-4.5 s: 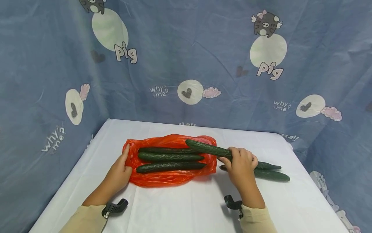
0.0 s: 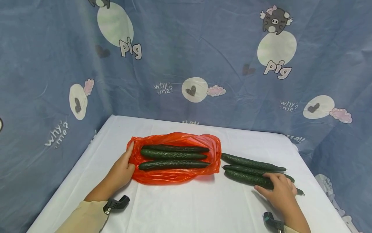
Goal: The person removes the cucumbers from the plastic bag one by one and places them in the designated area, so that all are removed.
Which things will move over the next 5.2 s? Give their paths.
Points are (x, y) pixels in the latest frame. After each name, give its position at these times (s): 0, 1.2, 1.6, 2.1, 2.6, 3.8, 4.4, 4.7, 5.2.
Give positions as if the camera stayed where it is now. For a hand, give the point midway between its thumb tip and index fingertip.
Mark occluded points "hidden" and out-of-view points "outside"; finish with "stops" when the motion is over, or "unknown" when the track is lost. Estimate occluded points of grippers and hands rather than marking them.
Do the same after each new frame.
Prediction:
right hand: (252, 179) (230, 164) (210, 160) (190, 161) (175, 159) (165, 165) stops

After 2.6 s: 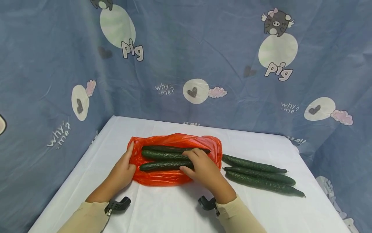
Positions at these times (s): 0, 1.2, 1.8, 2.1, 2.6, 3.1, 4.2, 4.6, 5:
right hand: (176, 160) (166, 166) (167, 167) (167, 168) (167, 168) (166, 165) stops

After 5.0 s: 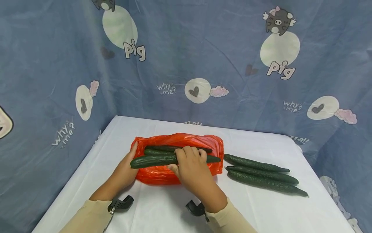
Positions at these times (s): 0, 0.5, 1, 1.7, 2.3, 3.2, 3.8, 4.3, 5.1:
green cucumber: (176, 160) (194, 164) (209, 172) (231, 179) (250, 183) (258, 189) stops
right hand: (168, 161) (185, 164) (200, 172) (218, 177) (235, 181) (242, 186) (244, 188) (244, 185) (231, 178)

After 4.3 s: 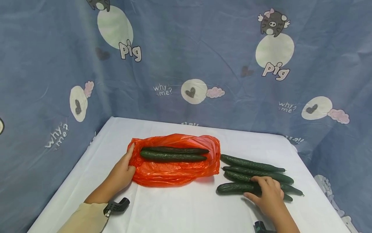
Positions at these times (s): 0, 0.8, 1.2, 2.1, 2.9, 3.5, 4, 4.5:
right hand: (241, 185) (227, 178) (211, 174) (172, 160) (164, 157) (164, 159) stops

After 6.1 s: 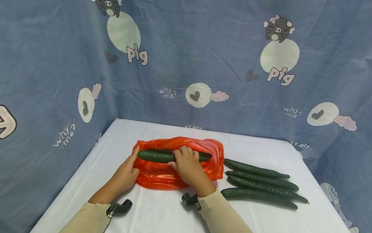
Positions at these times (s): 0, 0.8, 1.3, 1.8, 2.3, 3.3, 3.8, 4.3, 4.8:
green cucumber: (174, 157) (177, 150) (204, 140) (222, 144) (243, 147) (257, 159) stops
right hand: (166, 160) (171, 151) (195, 141) (212, 144) (231, 147) (242, 155) stops

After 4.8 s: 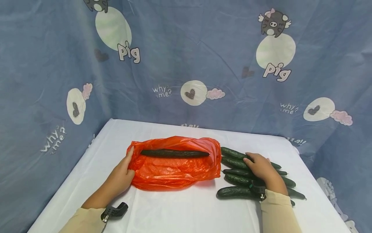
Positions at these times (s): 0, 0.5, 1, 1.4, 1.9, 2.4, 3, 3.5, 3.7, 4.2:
right hand: (239, 155) (239, 153) (228, 144) (216, 143) (187, 149) (169, 152) (164, 152) stops

